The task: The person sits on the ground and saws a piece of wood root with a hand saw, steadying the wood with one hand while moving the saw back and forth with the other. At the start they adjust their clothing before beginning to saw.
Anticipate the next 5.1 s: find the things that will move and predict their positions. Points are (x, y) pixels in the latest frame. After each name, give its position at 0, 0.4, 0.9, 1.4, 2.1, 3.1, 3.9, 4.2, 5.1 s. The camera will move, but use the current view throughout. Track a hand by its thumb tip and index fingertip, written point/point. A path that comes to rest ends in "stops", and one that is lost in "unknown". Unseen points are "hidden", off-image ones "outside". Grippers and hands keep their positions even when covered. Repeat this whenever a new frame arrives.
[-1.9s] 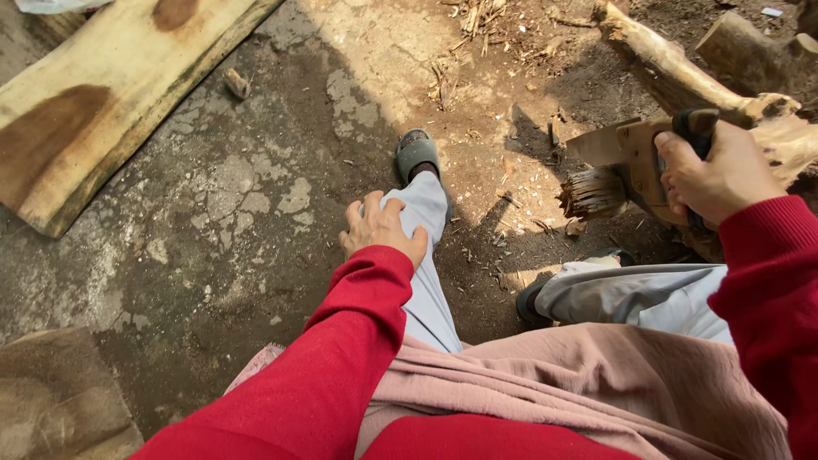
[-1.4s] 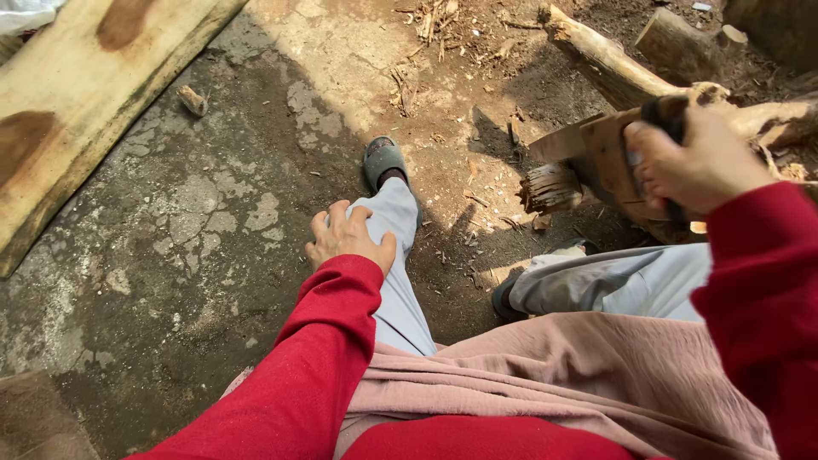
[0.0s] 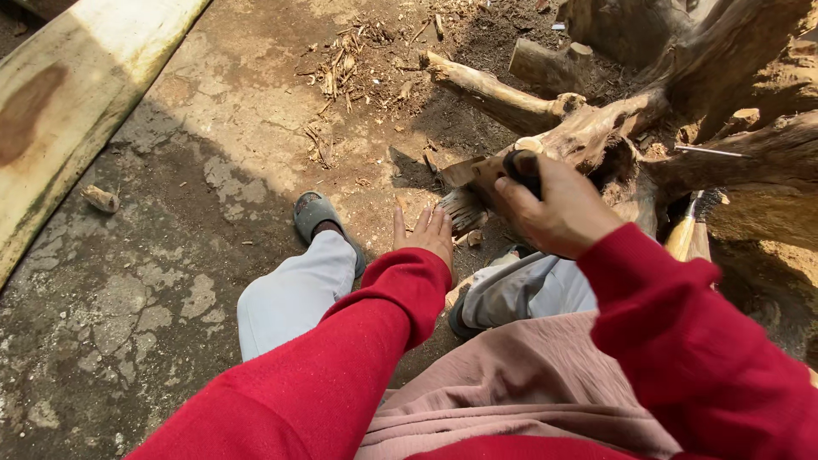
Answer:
hand saw with wooden handle: (492, 179) (476, 167) (491, 183) (511, 196) (487, 169) (513, 177) (491, 176) (523, 204) (531, 213)
left hand: (440, 267)/(445, 212) (448, 237)/(446, 213) (448, 241)/(450, 214) (446, 247)/(449, 217) (452, 232)/(452, 208) stops
right hand: (501, 188)/(504, 178) (479, 172)/(486, 165) (500, 191)/(515, 180) (536, 206)/(541, 211) (495, 169)/(502, 174) (538, 168)/(541, 172) (506, 185)/(514, 181) (548, 223)/(550, 212) (570, 250)/(568, 231)

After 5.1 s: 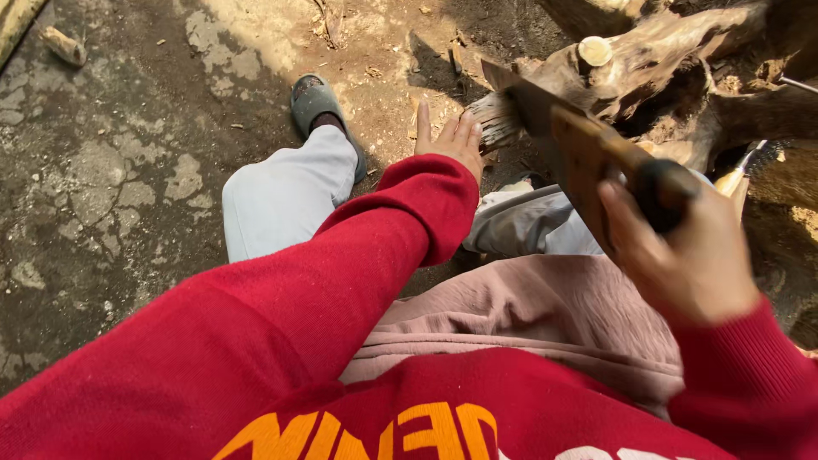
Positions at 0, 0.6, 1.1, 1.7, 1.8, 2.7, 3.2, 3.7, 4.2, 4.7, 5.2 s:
hand saw with wooden handle: (575, 153) (599, 146) (586, 133) (610, 158) (605, 147) (551, 107) (533, 92) (527, 80) (531, 86) (542, 103) (562, 115)
left hand: (474, 151)/(473, 124) (471, 155)/(475, 127) (474, 154)/(477, 127) (475, 150)/(478, 124) (475, 155)/(478, 127) (475, 153)/(477, 126) (473, 151)/(477, 127) (472, 148)/(475, 125) (471, 150)/(472, 124) (471, 153)/(470, 125) (458, 159)/(458, 131)
right hand: (609, 202)/(611, 180) (644, 186)/(637, 165) (620, 159)/(626, 170) (651, 195)/(642, 155) (650, 178)/(647, 165) (577, 124)/(586, 137) (548, 101)/(554, 106) (536, 92)/(543, 103) (548, 89)/(551, 93) (561, 110)/(566, 112) (592, 134)/(595, 142)

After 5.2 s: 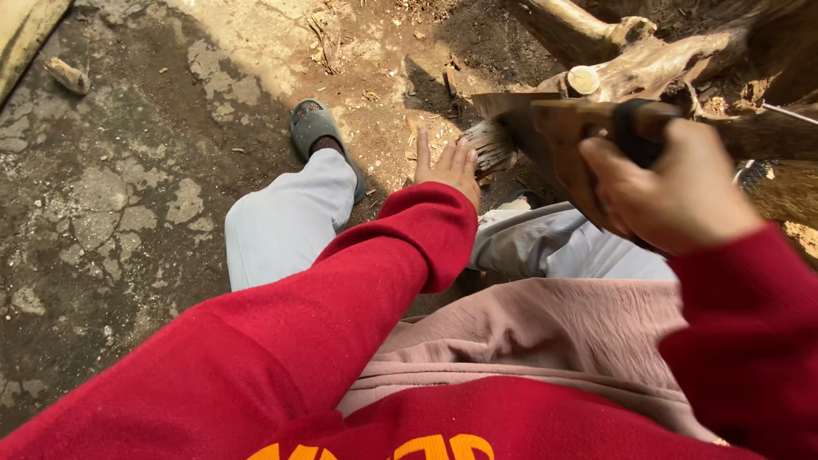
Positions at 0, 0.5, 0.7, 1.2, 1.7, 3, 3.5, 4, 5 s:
hand saw with wooden handle: (557, 141) (572, 153) (516, 105) (538, 130) (548, 162) (519, 133) (510, 111) (516, 116) (540, 154)
left hand: (457, 180)/(455, 153) (473, 182)/(472, 153) (459, 181)/(459, 152) (470, 174)/(472, 149) (467, 178)/(467, 152) (458, 175)/(458, 150) (459, 173)/(459, 150) (462, 182)/(458, 152) (465, 179)/(463, 153)
right hand: (587, 159)/(590, 166) (621, 175)/(625, 189) (531, 108)/(534, 118) (569, 143)/(570, 138) (576, 205)/(581, 207) (525, 158)/(529, 130) (518, 132)/(517, 110) (524, 135)/(525, 135) (560, 168)/(561, 159)

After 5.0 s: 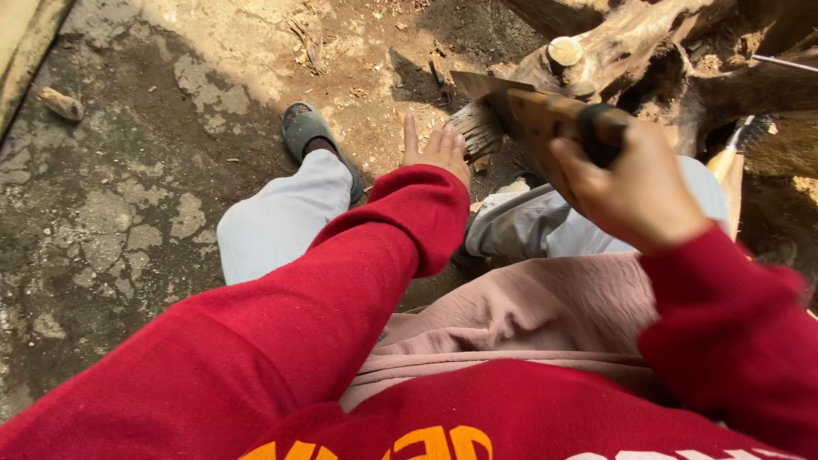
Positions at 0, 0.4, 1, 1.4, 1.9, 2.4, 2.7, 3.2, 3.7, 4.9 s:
hand saw with wooden handle: (530, 124) (576, 164) (574, 165) (532, 127) (514, 114) (502, 94) (559, 151) (580, 168) (575, 176) (571, 133)
right hand: (552, 137)/(553, 128) (636, 212)/(629, 171) (622, 230)/(624, 195) (563, 165)/(561, 130) (535, 142)/(536, 118) (521, 103)/(526, 99) (603, 192)/(600, 151) (630, 223)/(633, 178) (616, 236)/(624, 206) (611, 161)/(618, 164)

